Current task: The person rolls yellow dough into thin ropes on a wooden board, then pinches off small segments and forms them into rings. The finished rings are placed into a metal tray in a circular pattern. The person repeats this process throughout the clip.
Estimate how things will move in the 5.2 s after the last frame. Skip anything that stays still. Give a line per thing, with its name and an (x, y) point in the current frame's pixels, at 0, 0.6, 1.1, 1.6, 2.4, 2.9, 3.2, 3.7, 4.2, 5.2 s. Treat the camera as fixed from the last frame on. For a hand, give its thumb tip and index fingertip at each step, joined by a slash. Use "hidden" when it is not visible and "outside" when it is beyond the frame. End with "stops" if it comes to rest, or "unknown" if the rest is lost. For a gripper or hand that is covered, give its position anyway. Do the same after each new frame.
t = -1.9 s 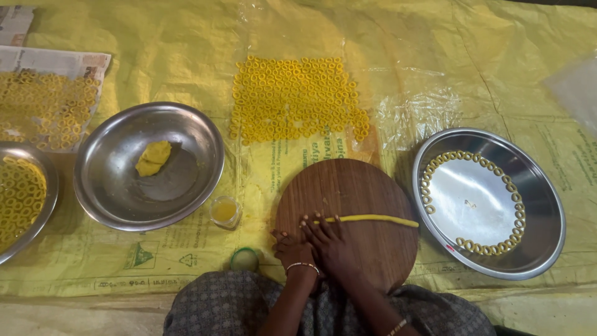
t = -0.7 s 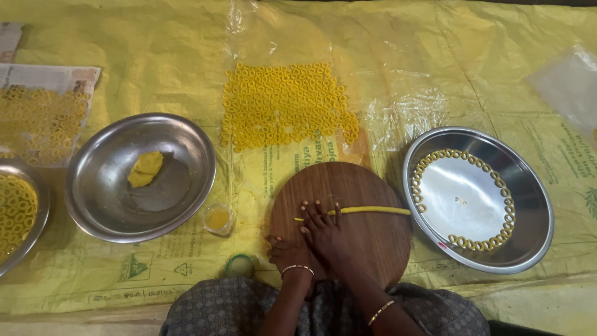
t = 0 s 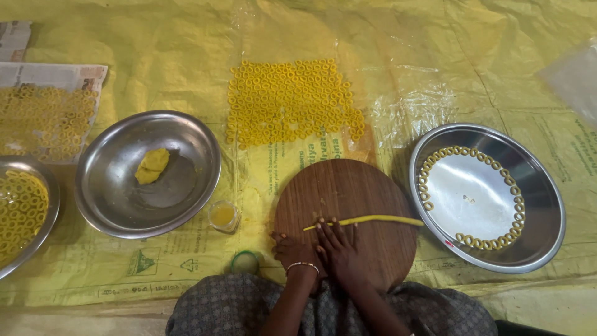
left hand: (310, 258)/(284, 236) (307, 254)/(286, 236) (306, 255)/(282, 235) (306, 255)/(281, 236) (310, 266)/(280, 235) (307, 257)/(280, 235) (305, 255)/(278, 235) (306, 261)/(282, 240) (303, 259)/(279, 237) (320, 224)/(322, 217)
right hand: (317, 244)/(318, 222) (321, 237)/(322, 214) (323, 235)/(326, 212) (327, 235)/(330, 212) (333, 243)/(338, 219) (336, 244)/(341, 220) (336, 227)/(340, 204) (337, 229)/(343, 208) (338, 232)/(343, 210) (369, 225)/(367, 216)

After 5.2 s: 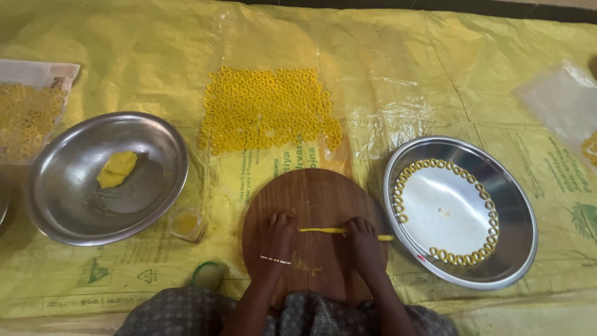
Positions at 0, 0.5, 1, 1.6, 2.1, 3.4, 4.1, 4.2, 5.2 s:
yellow dough rope: (340, 231) (331, 217) (336, 220) (334, 221) (342, 222) (346, 222) (352, 221) stops
left hand: (293, 234)/(296, 227) (286, 225)/(285, 221) (293, 225)/(292, 227) (291, 224)/(288, 224) (303, 210)/(301, 212) (305, 220)/(303, 225) (306, 229)/(305, 227) (306, 225)/(305, 220) (295, 227)/(292, 222)
right hand: (346, 237)/(345, 227) (338, 223)/(333, 212) (305, 238)/(305, 232) (311, 235)/(306, 227) (320, 224)/(318, 220) (315, 231)/(313, 225) (317, 235)/(311, 222) (316, 234)/(313, 225) (311, 231)/(308, 224)

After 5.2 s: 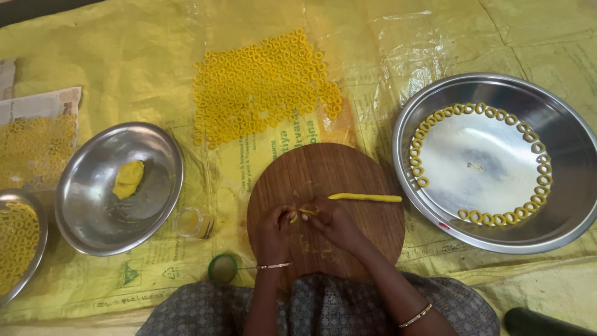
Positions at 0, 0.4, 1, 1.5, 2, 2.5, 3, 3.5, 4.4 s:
small yellow dough ring: (293, 217) (293, 217) (283, 215) (289, 210) (295, 210) (297, 219) (275, 230) (272, 226) (278, 242)
left hand: (293, 214)/(290, 209) (291, 211)/(293, 207) (280, 208)/(282, 208) (288, 208)/(289, 203) (296, 208)/(295, 202) (293, 213)/(293, 207) (271, 225)/(269, 221) (269, 224)/(266, 219) (279, 225)/(275, 217)
right hand: (306, 218)/(303, 210) (306, 215)/(303, 202) (312, 216)/(304, 202) (306, 213)/(303, 203) (306, 214)/(303, 206) (309, 210)/(304, 203) (307, 212)/(302, 201) (304, 229)/(286, 203) (301, 224)/(289, 208)

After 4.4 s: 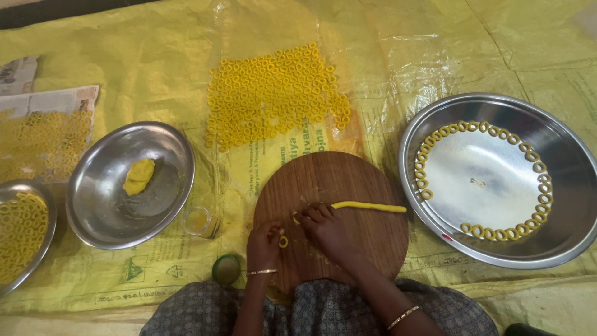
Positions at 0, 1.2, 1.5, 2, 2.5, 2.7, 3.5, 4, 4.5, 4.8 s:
left hand: (284, 231)/(280, 223) (292, 215)/(291, 212) (291, 217)/(290, 215) (284, 222)/(284, 206) (273, 246)/(279, 201) (274, 245)/(281, 201) (294, 232)/(281, 205) (287, 228)/(285, 204) (291, 225)/(286, 203) (290, 230)/(286, 204)
right hand: (307, 230)/(296, 214) (360, 213)/(358, 201) (368, 207)/(360, 196) (376, 210)/(373, 198) (312, 236)/(311, 208) (307, 240)/(307, 210) (299, 230)/(299, 203) (304, 230)/(304, 205) (315, 225)/(313, 201) (306, 235)/(303, 208)

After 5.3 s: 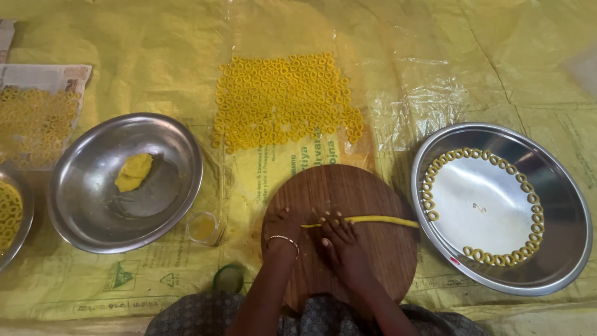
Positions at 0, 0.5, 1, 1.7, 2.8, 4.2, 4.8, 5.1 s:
right hand: (322, 242)/(321, 219) (323, 250)/(327, 222) (325, 252)/(331, 225) (325, 232)/(333, 207) (320, 244)/(322, 218) (328, 242)/(338, 216) (332, 233)/(344, 208) (335, 240)/(346, 214)

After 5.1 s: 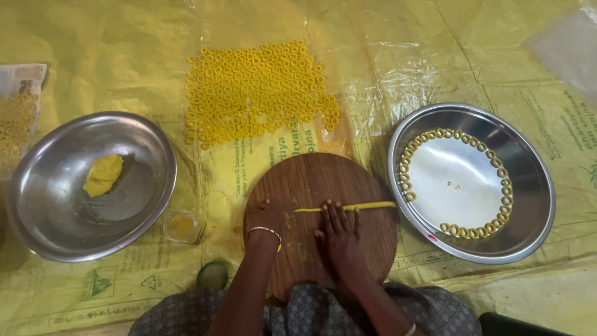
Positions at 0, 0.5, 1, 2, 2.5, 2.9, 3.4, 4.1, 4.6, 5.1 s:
yellow dough rope: (347, 207) (349, 207) (350, 202) (345, 208) (341, 207) (337, 210) (334, 210) (343, 203) (348, 201) (356, 202)
left hand: (267, 231)/(266, 207) (269, 230)/(268, 208) (269, 230)/(266, 201) (310, 211)/(317, 194) (299, 216)/(301, 206) (294, 224)/(292, 222) (295, 217)/(297, 229) (297, 216)/(294, 217) (304, 216)/(303, 217) (302, 220)/(302, 210)
right hand: (316, 229)/(326, 203) (319, 226)/(330, 201) (322, 220)/(332, 197) (358, 214)/(355, 201) (355, 215)/(346, 201) (313, 232)/(313, 221) (309, 239)/(303, 236) (312, 223)/(307, 219) (323, 218)/(317, 212) (312, 227)/(311, 219)

